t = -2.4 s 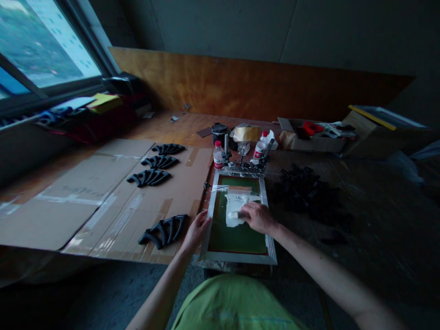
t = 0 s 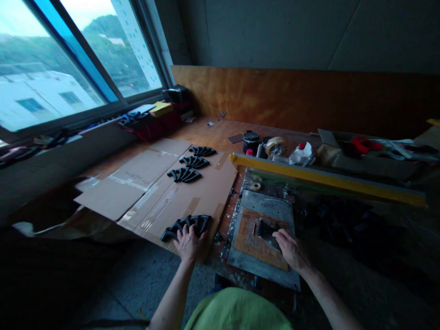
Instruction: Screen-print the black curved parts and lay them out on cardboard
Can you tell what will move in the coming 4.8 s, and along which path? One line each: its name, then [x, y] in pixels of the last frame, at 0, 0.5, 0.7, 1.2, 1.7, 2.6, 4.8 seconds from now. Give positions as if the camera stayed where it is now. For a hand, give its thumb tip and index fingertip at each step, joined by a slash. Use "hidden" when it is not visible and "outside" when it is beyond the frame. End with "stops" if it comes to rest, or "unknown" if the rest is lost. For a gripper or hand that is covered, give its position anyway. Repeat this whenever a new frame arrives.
aluminium screen-printing frame with green mesh: [306, 183] [306, 183] [306, 183] [306, 183] [275, 221] [264, 235] [264, 190]
small ink-covered squeegee: hidden [280, 165] [280, 165] [280, 165] [280, 165] [264, 231] [266, 171]
nested bunch of black curved parts: [192, 225] [178, 195] [176, 189] stops
black curved part: [169, 234] [159, 195] [159, 188] stops
black curved part: [267, 230] [262, 229] [262, 228] hidden hidden hidden [203, 216]
left hand: [204, 231]/[193, 226] [183, 206]/[178, 199] [179, 199]/[176, 193] [208, 187]/[205, 179] [232, 198]/[238, 202] [234, 225]/[232, 214] [208, 221]/[203, 223]
right hand: [279, 239]/[271, 239] [276, 237]/[268, 234] [275, 236]/[269, 235] [250, 245]/[248, 223] [309, 226]/[303, 221] [268, 236]/[264, 236] [312, 205]/[313, 203]

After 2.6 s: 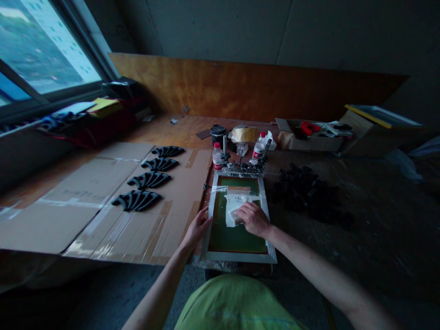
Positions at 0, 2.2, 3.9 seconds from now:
aluminium screen-printing frame with green mesh: [238, 218] [236, 180] [241, 212]
small ink-covered squeegee: [238, 214] [237, 161] [237, 161]
left hand: [211, 217]/[209, 208] [185, 221]/[180, 225] [203, 197]/[209, 199]
right hand: [243, 218]/[240, 219] [278, 184]/[279, 182] [275, 194]/[273, 188]

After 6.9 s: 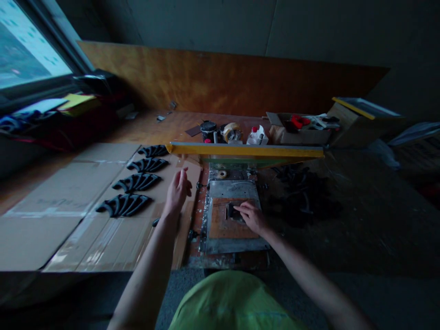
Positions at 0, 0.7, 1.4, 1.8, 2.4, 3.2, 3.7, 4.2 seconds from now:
aluminium screen-printing frame with green mesh: [242, 156] [235, 214] [233, 213] [234, 212] [244, 153] [249, 157] [249, 157] [238, 209]
small ink-covered squeegee: [234, 176] [234, 176] [237, 219] [236, 210] hidden hidden hidden [235, 177]
black curved part: [233, 212] hidden hidden hidden [232, 212] [146, 232] stops
left hand: [184, 172]/[189, 174] [201, 209]/[202, 203] [206, 216]/[204, 208] [206, 215]/[204, 208] [186, 163]/[197, 161] [156, 229]/[157, 240] [180, 184]/[183, 186] [192, 198]/[202, 197]
right hand: [242, 213]/[234, 208] [263, 193]/[263, 188] [241, 217]/[239, 220] [234, 213]/[232, 210] [245, 207]/[250, 206] [278, 208]/[279, 212] [239, 213]/[232, 209] [264, 186]/[262, 180]

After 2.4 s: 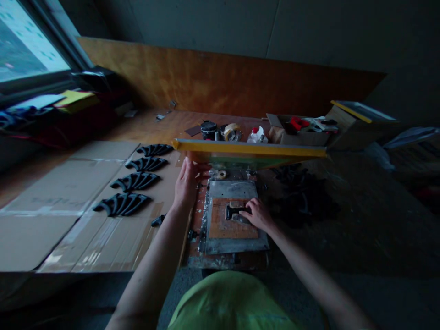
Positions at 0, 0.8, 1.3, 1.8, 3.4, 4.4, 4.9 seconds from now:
aluminium screen-printing frame with green mesh: [245, 154] [249, 158] [249, 158] [238, 209] [247, 174] [250, 155] [250, 155]
black curved part: [233, 212] [146, 232] [152, 229] stops
black curved part: hidden hidden [232, 213] hidden [234, 212] [139, 238] [144, 236]
left hand: [189, 162]/[198, 161] [155, 229]/[156, 240] [181, 184]/[184, 186] [194, 197]/[202, 197] [184, 169]/[200, 170] [149, 234]/[147, 245] [179, 187]/[182, 187]
right hand: [245, 207]/[249, 207] [277, 209]/[278, 213] [239, 213]/[231, 210] [264, 187]/[262, 181] [257, 186]/[259, 186] [280, 204]/[277, 200] [239, 213]/[233, 210]

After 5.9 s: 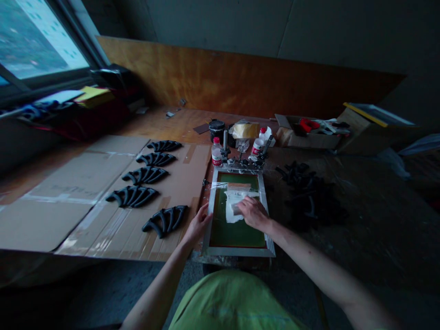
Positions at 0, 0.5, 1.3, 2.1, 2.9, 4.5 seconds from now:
aluminium screen-printing frame with green mesh: [239, 211] [239, 211] [254, 155] [263, 156] [263, 156] [247, 200]
small ink-covered squeegee: [238, 208] [239, 221] hidden hidden hidden [245, 169]
black curved part: [181, 214] [181, 214] [181, 214] [181, 214] [180, 213] [140, 221]
black curved part: [173, 217] [173, 217] [173, 217] [173, 217] [171, 214] [130, 222]
black curved part: [164, 220] [164, 220] [164, 220] [164, 220] [162, 215] [119, 223]
black curved part: [153, 226] [153, 226] [153, 226] [153, 226] [152, 223] [109, 226]
black curved part: hidden hidden [240, 212] [140, 241] [140, 234] [95, 230]
left hand: [213, 214]/[210, 205] [213, 214]/[210, 206] [202, 165]/[210, 165] [151, 233]/[154, 241] [180, 221]/[170, 221] [202, 182]/[209, 186]
right hand: [243, 210]/[240, 212] [241, 219]/[237, 220] [245, 211]/[250, 208] [298, 205]/[290, 199] [242, 210]/[236, 207] [275, 190]/[271, 186]

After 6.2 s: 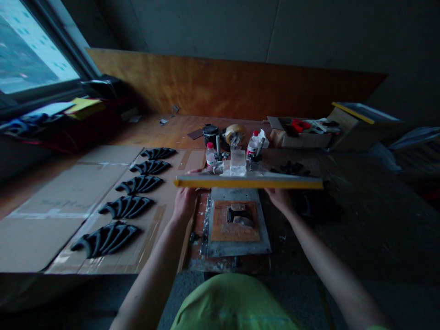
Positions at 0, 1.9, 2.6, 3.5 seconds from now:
aluminium screen-printing frame with green mesh: [245, 181] [239, 214] [235, 217] [246, 157]
small ink-covered squeegee: [238, 162] [238, 162] [237, 223] hidden
left hand: [192, 173]/[201, 175] [200, 200]/[205, 198] [208, 216]/[206, 208] [191, 165]/[202, 168]

